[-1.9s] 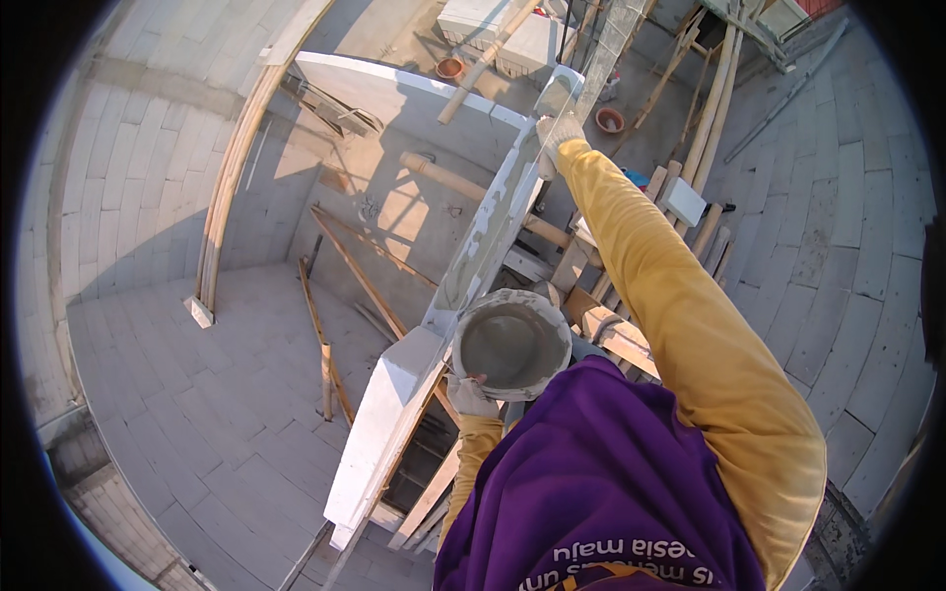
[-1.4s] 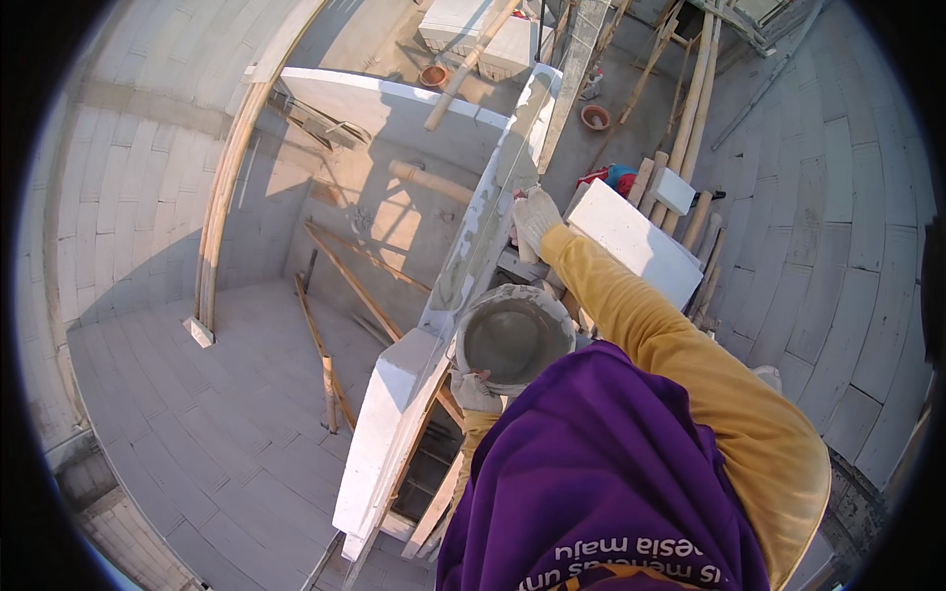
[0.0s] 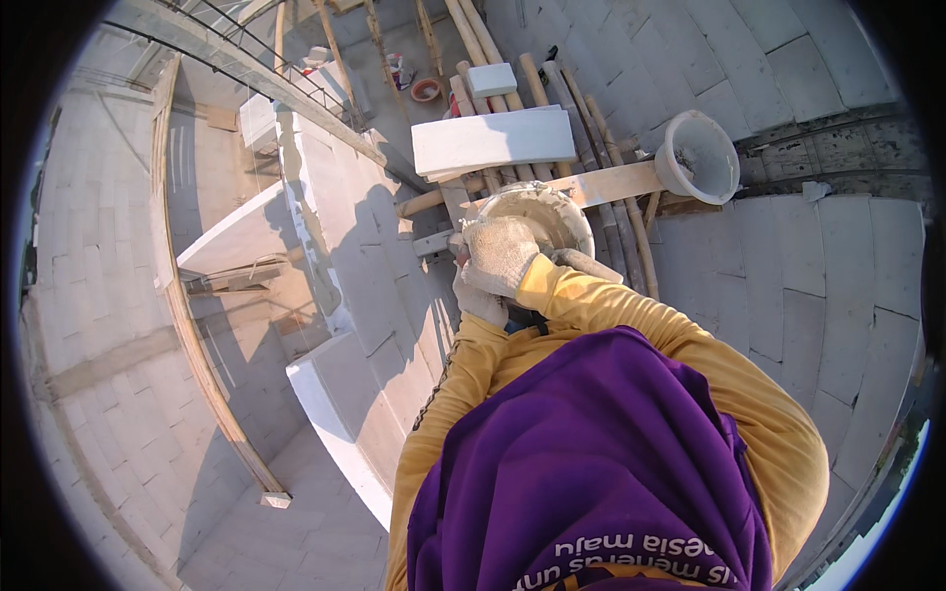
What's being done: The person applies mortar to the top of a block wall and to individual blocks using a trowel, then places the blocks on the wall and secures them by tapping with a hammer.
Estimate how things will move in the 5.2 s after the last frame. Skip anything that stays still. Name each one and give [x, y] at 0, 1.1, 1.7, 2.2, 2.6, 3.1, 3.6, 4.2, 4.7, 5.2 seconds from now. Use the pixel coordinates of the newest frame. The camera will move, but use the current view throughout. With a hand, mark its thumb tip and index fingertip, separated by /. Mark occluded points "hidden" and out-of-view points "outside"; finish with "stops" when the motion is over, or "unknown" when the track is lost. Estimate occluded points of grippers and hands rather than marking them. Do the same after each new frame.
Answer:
white mortar bucket: [538, 230] [623, 172] [620, 174] [615, 156] stops
long white concrete block: [352, 421] [352, 421] [352, 421] [352, 421] [352, 421] [385, 446] [371, 426] [345, 404] [271, 284] [271, 209]
left hand: [475, 256]/[483, 235] [438, 401]/[440, 394] [448, 408]/[441, 395] [463, 426]/[456, 424] [427, 502]/[422, 502] [412, 501]/[389, 505] [424, 511]/[381, 518] [401, 500]/[369, 506] [288, 365]/[262, 380] [261, 270]/[239, 285]
right hand: [472, 262]/[477, 249] [652, 171]/[657, 162] [639, 138]/[640, 150] [618, 107]/[625, 100] [320, 285]/[300, 278] [347, 426]/[340, 438] [373, 431]/[347, 452] [326, 398]/[310, 417] [238, 219]/[217, 249] [237, 130]/[216, 162]

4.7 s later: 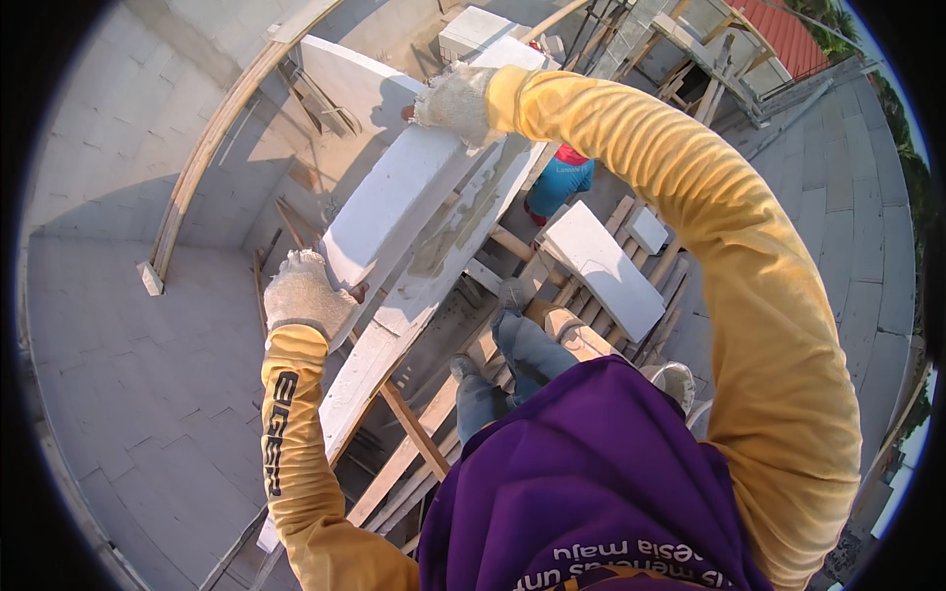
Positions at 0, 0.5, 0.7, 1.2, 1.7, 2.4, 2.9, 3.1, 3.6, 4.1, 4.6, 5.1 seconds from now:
long white concrete block: [402, 195] [474, 145] [482, 141] [492, 141] [496, 145] [500, 146] [497, 151] [497, 152] [498, 155] [481, 155] [446, 154] [434, 146]
left hand: [357, 291]/[310, 267] [440, 198]/[397, 174] [451, 195]/[409, 168] [462, 196]/[425, 173] [467, 202]/[427, 181] [473, 207]/[428, 176] [474, 208]/[425, 176] [473, 209]/[426, 176] [477, 207]/[429, 173] [419, 212]/[399, 185] [364, 255]/[357, 249] [368, 263]/[360, 270]
right hand: [468, 130]/[415, 118] [549, 71]/[501, 60] [553, 74]/[503, 63] [557, 78]/[509, 71] [558, 86]/[512, 75] [557, 86]/[509, 74] [559, 88]/[510, 77] [561, 89]/[512, 78] [560, 81]/[520, 75] [642, 106]/[631, 77] [645, 360]/[652, 351] [599, 367]/[601, 358]

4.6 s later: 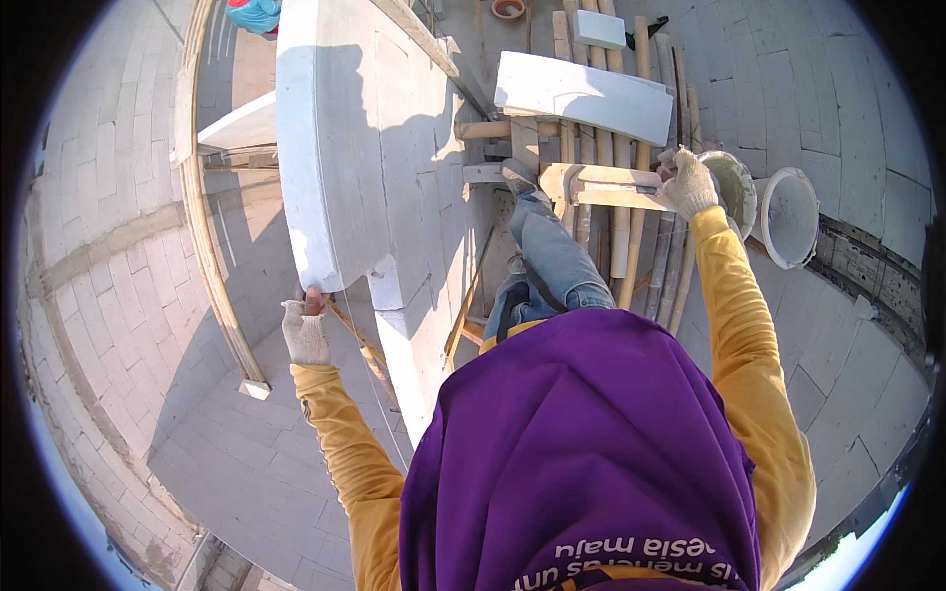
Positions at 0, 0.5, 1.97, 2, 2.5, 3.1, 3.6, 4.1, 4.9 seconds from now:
long white concrete block: [325, 140] [307, 147] [351, 139] stops
wooden-handled claw hammer: [609, 186] [609, 186] outside outside outside [355, 147] [360, 159] [371, 181] [359, 174]
left hand: [310, 290]/[311, 282] [315, 295]/[321, 299] [309, 150]/[305, 174] [309, 149]/[305, 173] [308, 217]/[312, 226] [329, 250]/[336, 263] [327, 251]/[335, 261] [333, 249]/[343, 260] [333, 255]/[341, 272]
right hand: [665, 172]/[666, 157] [635, 198]/[633, 186] outside outside [397, 13]/[370, 7] [427, 175]/[429, 160] [463, 182]/[435, 168] [446, 186]/[431, 182] [464, 193]/[445, 176]

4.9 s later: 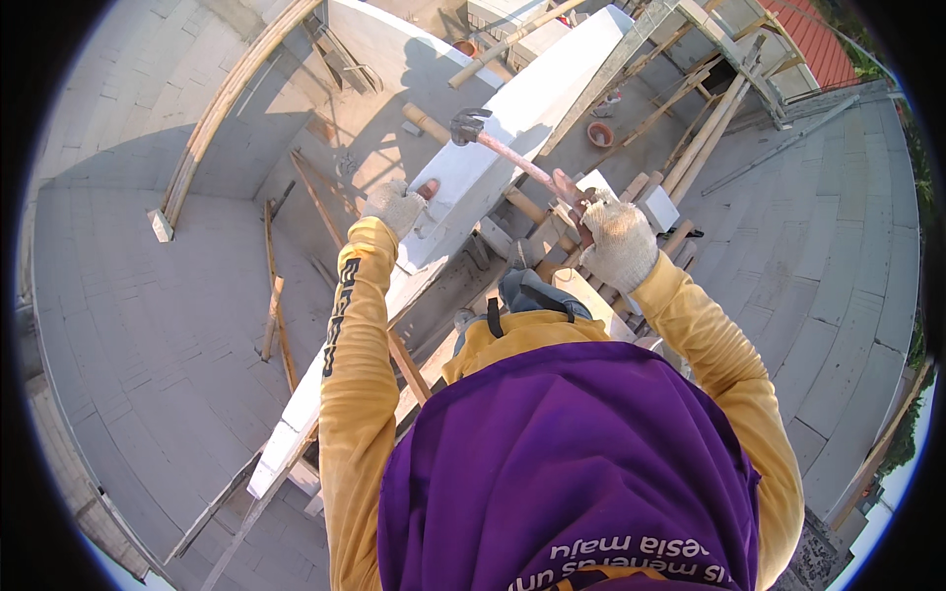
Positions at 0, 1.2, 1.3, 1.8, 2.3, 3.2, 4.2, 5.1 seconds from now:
wooden-handled claw hammer: [520, 163] [605, 216] [597, 225] [592, 201] [605, 60] [596, 79] [511, 160] [593, 310]
left hand: [435, 186]/[409, 201] [467, 87]/[456, 112] [480, 80]/[467, 107] [507, 82]/[480, 109] [524, 87]/[481, 101] [444, 185]/[411, 191] [435, 170]/[404, 178] [405, 181]/[390, 172]
right hand: [586, 240]/[586, 222] [601, 261]/[601, 259] [592, 269]/[593, 265] [597, 257]/[598, 250] [632, 143]/[638, 84] [630, 158]/[627, 119] [546, 249]/[546, 196] [589, 347]/[591, 350]

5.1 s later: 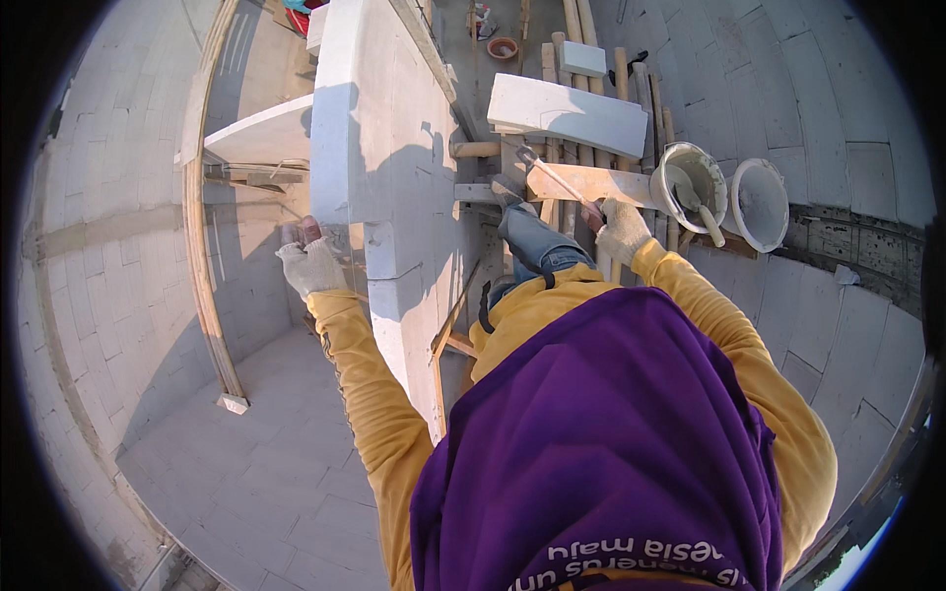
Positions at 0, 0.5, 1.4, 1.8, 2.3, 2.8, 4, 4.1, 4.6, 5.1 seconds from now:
white mortar bucket: [689, 186] [689, 186] [689, 186] [689, 186] [689, 186] [679, 159] [440, 368] [448, 362] [435, 388] [439, 394]
mortar trowel: [698, 207] [698, 207] [698, 207] [698, 207] [698, 207] [698, 207] [698, 207] [467, 251] [455, 242] [488, 226]
wooden-handled claw hammer: [562, 183] [635, 279] [578, 203] [573, 194] [580, 187] stops
left hand: [307, 226]/[301, 229] [419, 348]/[401, 332] [439, 368]/[434, 363] [463, 362]/[459, 361] [478, 288]/[472, 287] [505, 312]/[497, 311] [466, 351]/[426, 371] [463, 361]/[429, 380] [454, 388]/[420, 400] [460, 384]/[418, 390]
right hand: [588, 217]/[596, 218] [645, 307]/[647, 306] [613, 218]/[611, 209] [610, 201]/[604, 190] [655, 182]/[666, 176] [717, 126]/[709, 133] [458, 338]/[435, 325] [478, 313]/[450, 297] [485, 286]/[459, 281] [503, 305]/[491, 282]

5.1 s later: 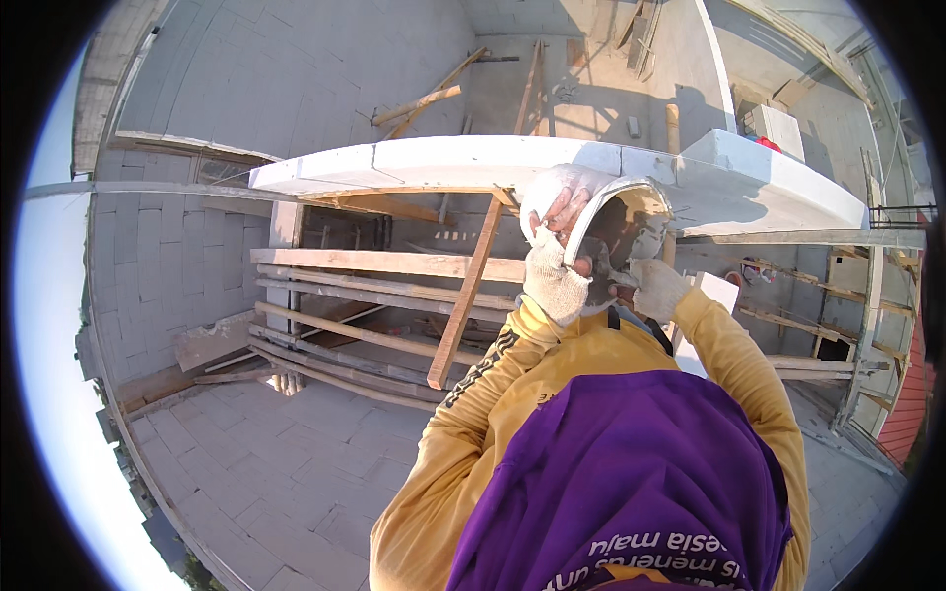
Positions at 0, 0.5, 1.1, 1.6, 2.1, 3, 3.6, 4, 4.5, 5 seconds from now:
white mortar bucket: [603, 236] [586, 240] [547, 246] [483, 271] [491, 255] [444, 248] [488, 230] [502, 218] [495, 236] [458, 262]
mortar trowel: [613, 263] [593, 239] [620, 215] [639, 202] [610, 188] [656, 242] [602, 259] [536, 279] [529, 264] [535, 178]
left hand: [590, 254]/[586, 206] [556, 249]/[540, 206] [502, 257]/[500, 250] [447, 290]/[435, 270] [447, 272]/[438, 256] [402, 257]/[395, 242] [451, 239]/[445, 217] [489, 231]/[472, 191] [459, 257]/[448, 232] [420, 290]/[413, 277]
right hand: [618, 293]/[632, 282] [614, 283]/[631, 270] [657, 244]/[671, 239] [681, 235]/[683, 218] [640, 234]/[644, 214] [638, 242]/[640, 244] [616, 270]/[627, 267] [550, 270]/[559, 259] [549, 260]/[557, 245] [538, 187]/[549, 181]

